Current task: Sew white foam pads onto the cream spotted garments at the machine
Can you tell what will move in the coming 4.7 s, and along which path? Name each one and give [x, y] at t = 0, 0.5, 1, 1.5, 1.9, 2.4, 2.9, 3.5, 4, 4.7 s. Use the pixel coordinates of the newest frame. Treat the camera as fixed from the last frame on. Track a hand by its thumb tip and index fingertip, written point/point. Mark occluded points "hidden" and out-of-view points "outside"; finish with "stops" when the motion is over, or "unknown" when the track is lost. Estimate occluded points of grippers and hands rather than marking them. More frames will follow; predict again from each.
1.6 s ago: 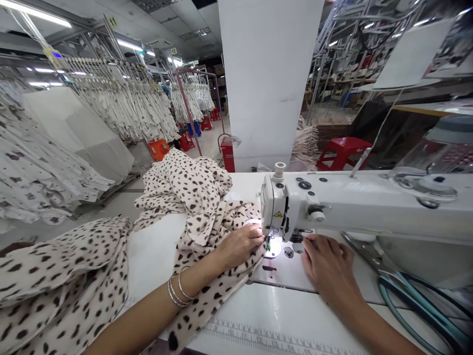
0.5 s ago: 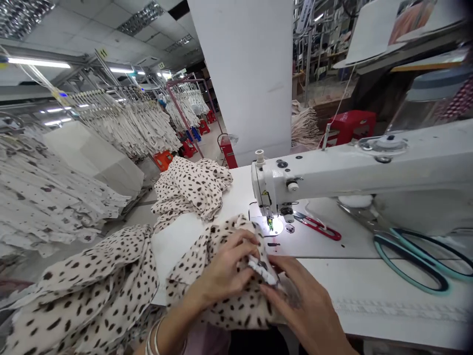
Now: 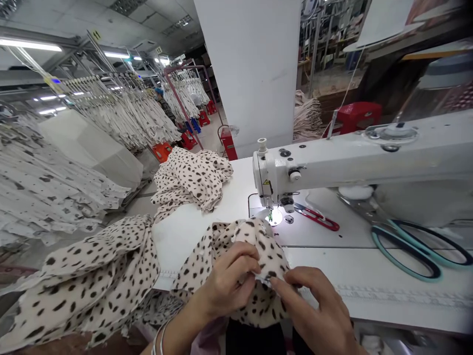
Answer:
cream spotted garment with white pad attached: [233, 268] [235, 282] [296, 292] [374, 353] [325, 327] [352, 329] [328, 316] [317, 318] [309, 324] outside
left hand: [247, 267]/[259, 275] [224, 235]/[232, 227] [268, 239]/[272, 241] [293, 340]/[313, 318] [288, 282]/[286, 276] [337, 240]/[341, 221] [310, 231]/[312, 244] [299, 243]/[305, 260] [302, 268]/[305, 274] [236, 294]/[238, 293]
right hand: [292, 285]/[273, 283] [275, 288]/[270, 276] [369, 282]/[355, 256] unknown

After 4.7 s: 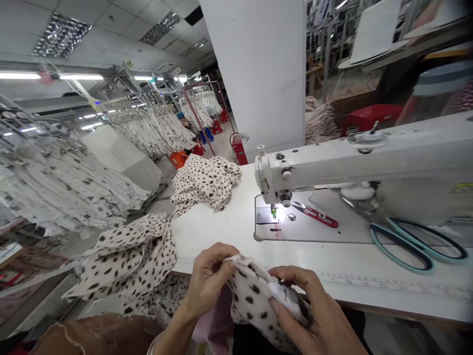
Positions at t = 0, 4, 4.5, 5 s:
cream spotted garment with white pad attached: [255, 304] [131, 259] [126, 245] [126, 245]
cream spotted garment: hidden hidden [200, 184] [184, 182]
left hand: [235, 255]/[238, 259] [98, 273]/[89, 271] [220, 198]/[216, 195] [195, 192]/[194, 199]

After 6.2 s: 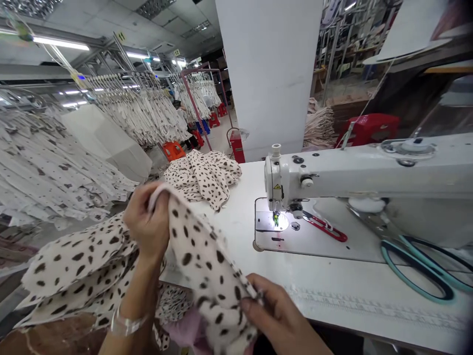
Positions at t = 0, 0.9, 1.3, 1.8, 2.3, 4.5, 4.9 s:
cream spotted garment: [203, 271] [235, 231] [237, 228] [235, 227] [233, 234] [219, 241] [220, 231]
left hand: [180, 192]/[181, 190] [265, 212]/[264, 220] [265, 232]/[272, 232] [268, 246]/[273, 235] [270, 248]/[278, 241] [245, 220]/[253, 227] [249, 218]/[258, 226]
right hand: [248, 290]/[236, 294] [282, 267]/[277, 250] [289, 282]/[278, 267] [288, 284]/[276, 273] [285, 297]/[276, 287] unknown

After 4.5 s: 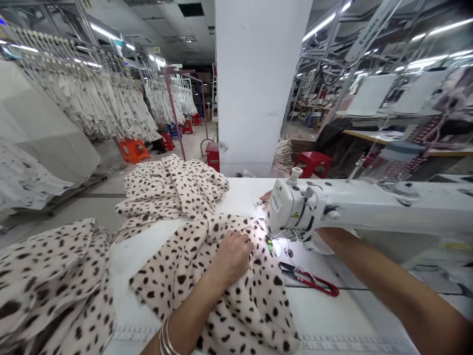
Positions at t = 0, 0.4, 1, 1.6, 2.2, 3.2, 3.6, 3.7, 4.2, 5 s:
cream spotted garment: [214, 281] [231, 268] [261, 262] stops
round white foam pad with spotted center: hidden [335, 245] [384, 266] [316, 269] [312, 274] [319, 289] [317, 275] [320, 277] [325, 285] [310, 281]
large teal-handled scissors: [386, 277] [386, 277] [386, 277] [386, 277] [386, 277] [386, 277] [386, 277] [386, 277] [386, 277] [423, 307]
left hand: [240, 246]/[249, 254] [249, 245]/[258, 254] [321, 275]/[336, 276] [336, 274]/[318, 266] [318, 266]/[318, 275] [334, 291]/[330, 300] [337, 287]/[326, 274] [344, 287]/[332, 276] [330, 270]/[330, 276] [317, 263]/[303, 277]

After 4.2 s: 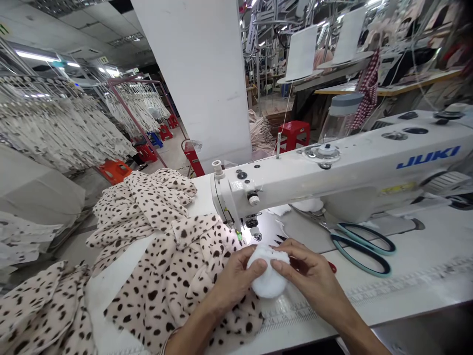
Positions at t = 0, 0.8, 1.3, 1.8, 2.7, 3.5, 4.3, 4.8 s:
cream spotted garment: [181, 276] [181, 276] [181, 276] [181, 276] [181, 276] [191, 259] [199, 259] [199, 260]
round white foam pad with spotted center: [268, 272] [263, 269] [266, 269] [266, 274] [220, 256] [233, 269] [238, 259] [238, 263]
round white foam pad: [307, 205] [307, 205] [307, 205] [307, 205] [299, 224] stops
large teal-handled scissors: [349, 239] [369, 261] outside [455, 247] hidden hidden hidden hidden
left hand: [267, 258]/[278, 260] [265, 250]/[260, 266] [270, 252]/[265, 263] [271, 267]/[264, 260] [225, 252]/[227, 250] [229, 279]/[231, 273] [231, 260]/[238, 261] [238, 260]/[238, 253]
right hand: [271, 259]/[265, 253] [380, 268]/[358, 241] outside unknown

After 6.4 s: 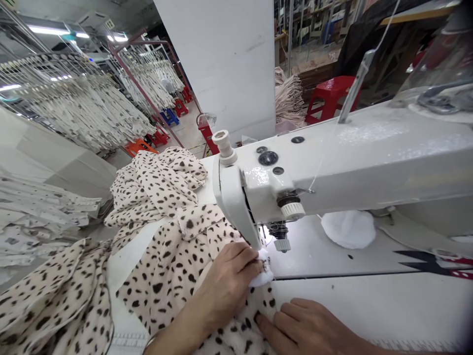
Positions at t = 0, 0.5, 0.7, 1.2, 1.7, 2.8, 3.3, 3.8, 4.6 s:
cream spotted garment: [194, 276] [188, 278] [185, 280] [182, 277] [185, 267] [189, 271] [189, 268] [190, 273] [187, 266]
round white foam pad with spotted center: [259, 273] [257, 270] [256, 271] [255, 269] [252, 255] [256, 266] [258, 277] [258, 276] [254, 253]
red thread snips: [442, 264] [355, 257] [332, 255] [289, 251] [333, 231] [275, 337] hidden hidden [290, 251]
left hand: [254, 266]/[265, 271] [253, 275]/[264, 272] [255, 280]/[265, 271] [253, 271]/[262, 265] [249, 262]/[259, 252] [250, 275]/[264, 261] [252, 287]/[263, 279] [252, 286]/[262, 277] [250, 256]/[258, 250]

